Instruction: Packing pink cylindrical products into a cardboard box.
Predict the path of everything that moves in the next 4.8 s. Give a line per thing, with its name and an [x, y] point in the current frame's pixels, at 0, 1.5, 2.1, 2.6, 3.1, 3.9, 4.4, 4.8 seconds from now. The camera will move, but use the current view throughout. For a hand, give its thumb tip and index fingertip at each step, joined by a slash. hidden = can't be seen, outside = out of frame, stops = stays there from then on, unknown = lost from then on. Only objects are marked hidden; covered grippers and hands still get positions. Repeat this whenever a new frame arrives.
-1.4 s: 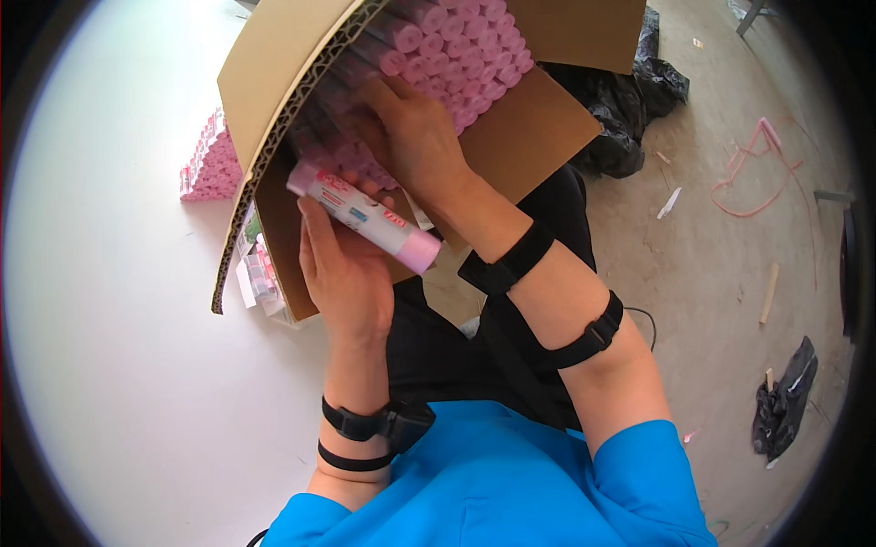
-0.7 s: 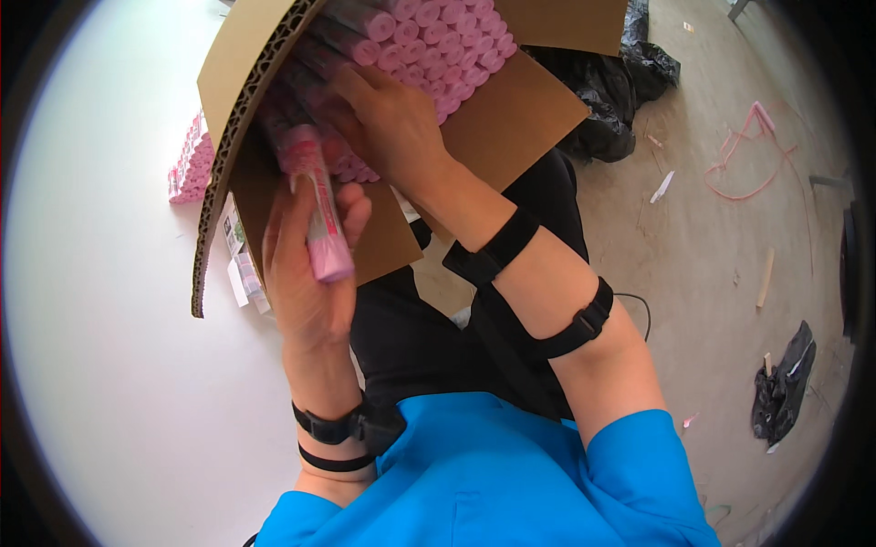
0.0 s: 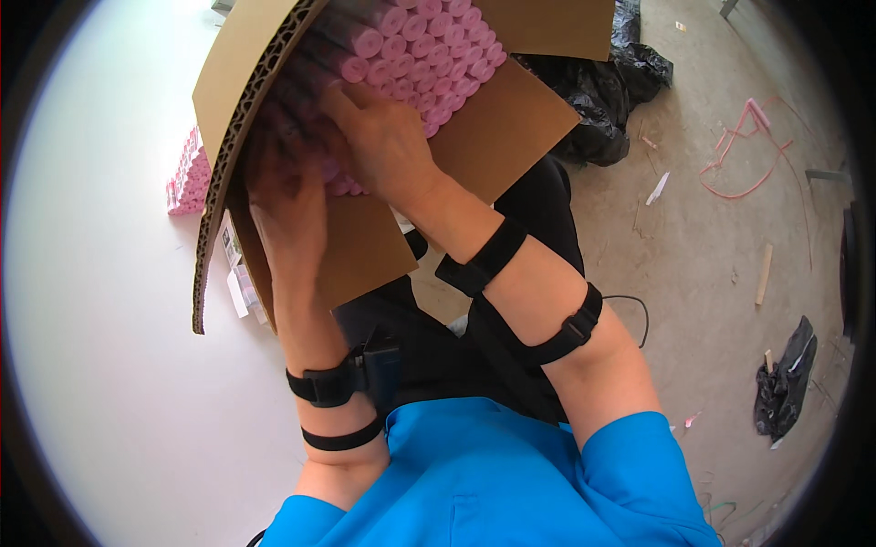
pink labelled tube: hidden hidden hidden hidden [285, 240] [299, 254] [376, 391] [307, 152]
left hand: [288, 134]/[250, 107] [310, 190]/[251, 161] [297, 164]/[290, 146] [316, 175]/[294, 145] [320, 304]/[314, 291] [318, 268]/[321, 258] [398, 420]/[400, 387] [310, 196]/[295, 171]
right hand: [325, 125]/[329, 111] [319, 153]/[302, 141] [321, 144]/[298, 135] [310, 163]/[287, 155] [371, 133]/[342, 118] [421, 163]/[402, 134] [345, 139]/[312, 140] [330, 157]/[319, 151]

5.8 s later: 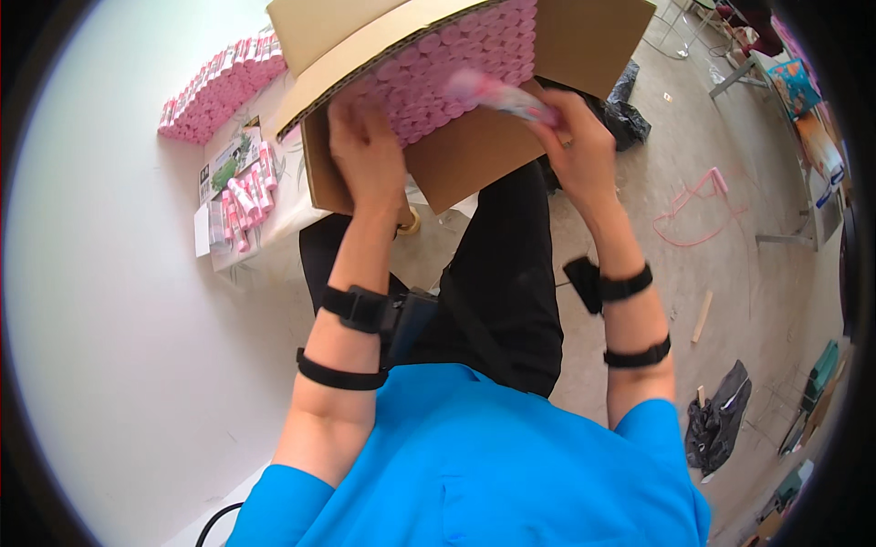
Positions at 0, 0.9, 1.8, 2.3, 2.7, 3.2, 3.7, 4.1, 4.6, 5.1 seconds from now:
pink labelled tube: [504, 98] [342, 102] hidden hidden hidden hidden hidden hidden hidden hidden
left hand: [374, 100]/[366, 86] [443, 152]/[435, 112] [366, 101]/[383, 82] [353, 123]/[361, 90] [380, 109]/[397, 67] [412, 85]/[431, 49] [458, 52]/[472, 22] [487, 37]/[502, 12] [298, 133]/[310, 77] [350, 316]/[327, 299]
right hand: [525, 124]/[529, 101] [332, 115]/[345, 90] [472, 173]/[477, 179] [483, 209]/[489, 207] [485, 206]/[491, 205] [484, 207]/[487, 204] [484, 206]/[488, 204] [482, 205]/[486, 203] [497, 218]/[508, 186] [459, 328]/[459, 291]

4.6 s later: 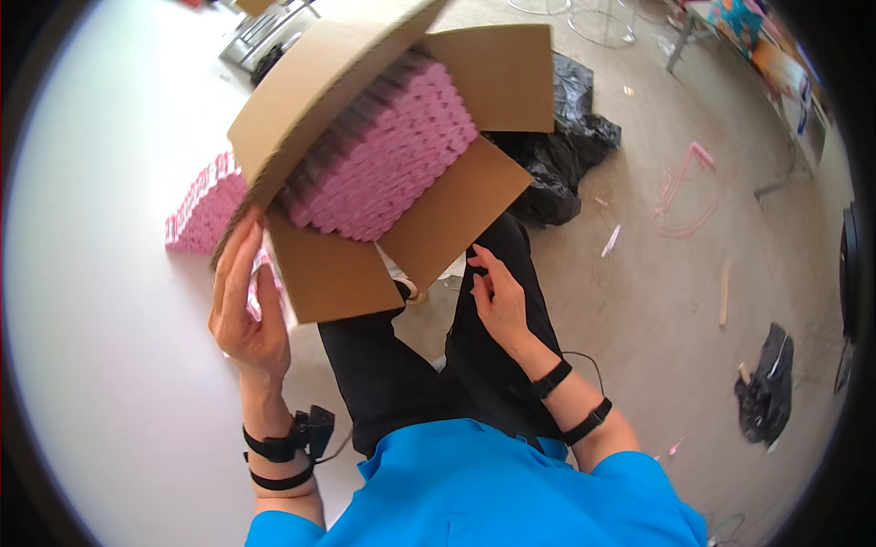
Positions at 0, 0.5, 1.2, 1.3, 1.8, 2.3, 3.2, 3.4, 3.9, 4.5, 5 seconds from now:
bunch of pink tubes: [254, 310] [254, 310] [254, 310] [254, 301] [260, 299] [276, 287] [282, 284] [282, 285] [283, 280] [283, 280] [288, 289]
pair of pink tubes: hidden hidden hidden hidden hidden hidden hidden hidden [264, 149] [246, 196] [271, 297]
left hand: [270, 272]/[262, 232] [371, 393]/[350, 380] [256, 311]/[253, 314] [274, 300]/[265, 302] [284, 304]/[271, 303] [304, 285]/[288, 283] [268, 311]/[251, 309] [273, 313]/[259, 308] [251, 193]/[258, 189] [251, 201]/[267, 205] [283, 302]/[276, 301]
right hand: [477, 282]/[478, 252] [466, 389]/[460, 355] [284, 270]/[294, 260] [282, 272]/[290, 252] [303, 282]/[295, 241] [308, 269]/[321, 226] [311, 280]/[314, 235] [306, 284]/[310, 240] [268, 154]/[293, 140] [255, 213]/[267, 205] [298, 306]/[306, 281]

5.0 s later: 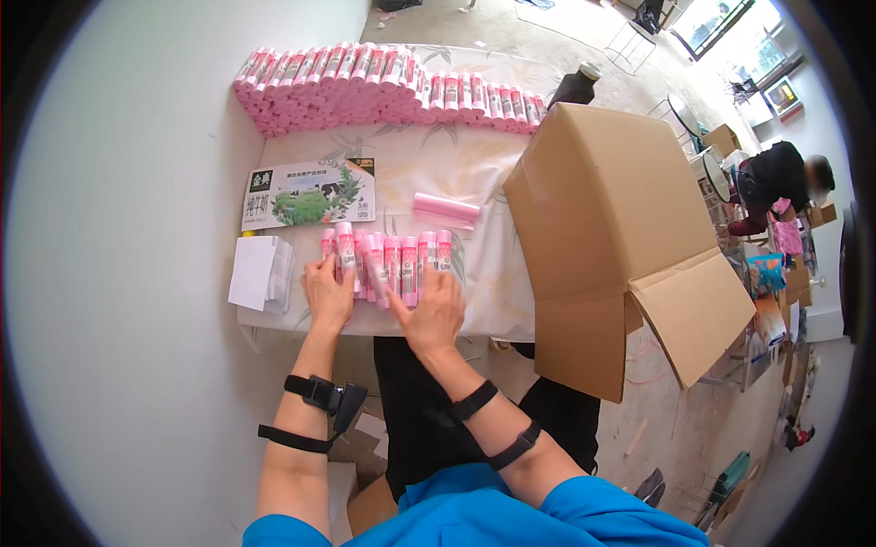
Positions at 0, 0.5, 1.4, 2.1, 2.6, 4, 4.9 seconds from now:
bunch of pink tubes: [387, 265] [384, 259] [416, 376] [590, 374] [573, 316] [569, 322] [597, 320]
left hand: [356, 269]/[336, 258] [365, 255]/[314, 249] [404, 384]/[414, 379] [588, 375]/[574, 370] [568, 327]/[530, 302] [557, 321]/[538, 288] [591, 362]/[591, 336]
right hand: [397, 296]/[428, 277] [402, 267]/[439, 262] [415, 384]/[410, 378] [602, 386]/[583, 373] [590, 325]/[618, 308] [593, 316]/[608, 306] [599, 337]/[618, 324]

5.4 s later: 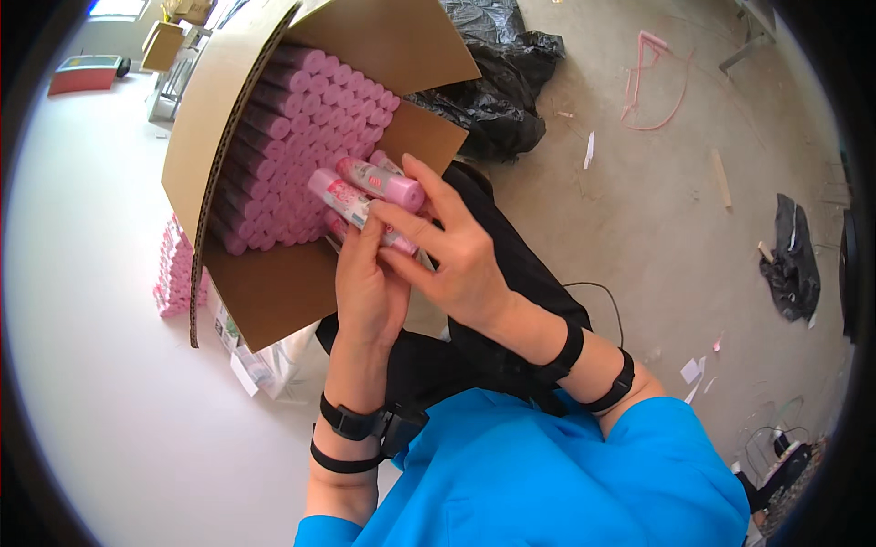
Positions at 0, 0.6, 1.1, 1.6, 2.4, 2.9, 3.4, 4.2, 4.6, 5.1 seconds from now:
pink labelled tube: [359, 211] [348, 254] [382, 303] [388, 305] [338, 269] [329, 175] [313, 179] [275, 93] [274, 86] hidden
pink labelled tube: [382, 182] [358, 233] [395, 284] [399, 285] [353, 246] [345, 138] [356, 106] [309, 64] [298, 58] [291, 56]
left hand: [365, 211]/[387, 184] [353, 230]/[368, 223] [391, 284]/[399, 279] [401, 287]/[407, 283] [351, 253]/[361, 238] [338, 176]/[344, 148] [312, 182]/[311, 158] [291, 82]/[277, 73] [287, 88]/[259, 86] [295, 142]/[278, 137]
right hand: [395, 253]/[387, 203] [424, 167]/[425, 151] [383, 148]/[382, 105] [367, 142]/[359, 92] [373, 175]/[365, 131] [378, 178]/[378, 147] [377, 130]/[381, 105] [306, 79]/[319, 53] [303, 71]/[310, 57] [421, 112]/[422, 109]

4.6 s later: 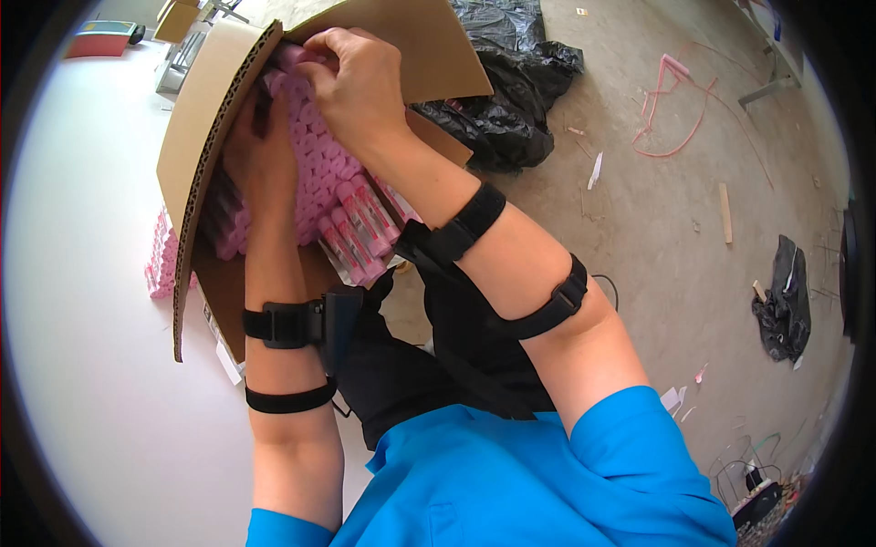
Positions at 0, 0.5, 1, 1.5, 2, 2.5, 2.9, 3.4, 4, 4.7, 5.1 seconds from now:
pink labelled tube: [396, 195] [396, 195] [392, 187] [424, 168] [359, 172] [270, 106] [273, 100] [265, 120] hidden hidden hidden
pink labelled tube: hidden hidden [371, 205] [390, 183] [285, 211] [251, 144] [245, 129] hidden hidden hidden hidden
pink labelled tube: hidden hidden hidden hidden [360, 228] [360, 228] [360, 228] [360, 228] [374, 196] [387, 178] [385, 185]
pink labelled tube: hidden hidden hidden hidden [358, 236] [358, 236] [358, 236] [358, 236] [367, 208] [377, 190] [378, 190]
left hand: [284, 88]/[257, 82] [289, 149]/[272, 139] [387, 230]/[349, 216] [396, 220]/[371, 198] [311, 253]/[317, 235] [264, 136]/[246, 126] [264, 125]/[238, 123] [265, 150]/[243, 137] [402, 233]/[376, 209] [420, 200]/[376, 184] [414, 199]/[400, 189]
right hand: [301, 73]/[310, 57] [425, 122]/[427, 119] [412, 215]/[422, 191] [442, 182]/[448, 179] [413, 195]/[400, 173] [272, 105]/[280, 101] [276, 118]/[296, 96] [274, 112]/[298, 99] [410, 215]/[416, 194] [428, 193]/[439, 178] [426, 209]/[423, 184]

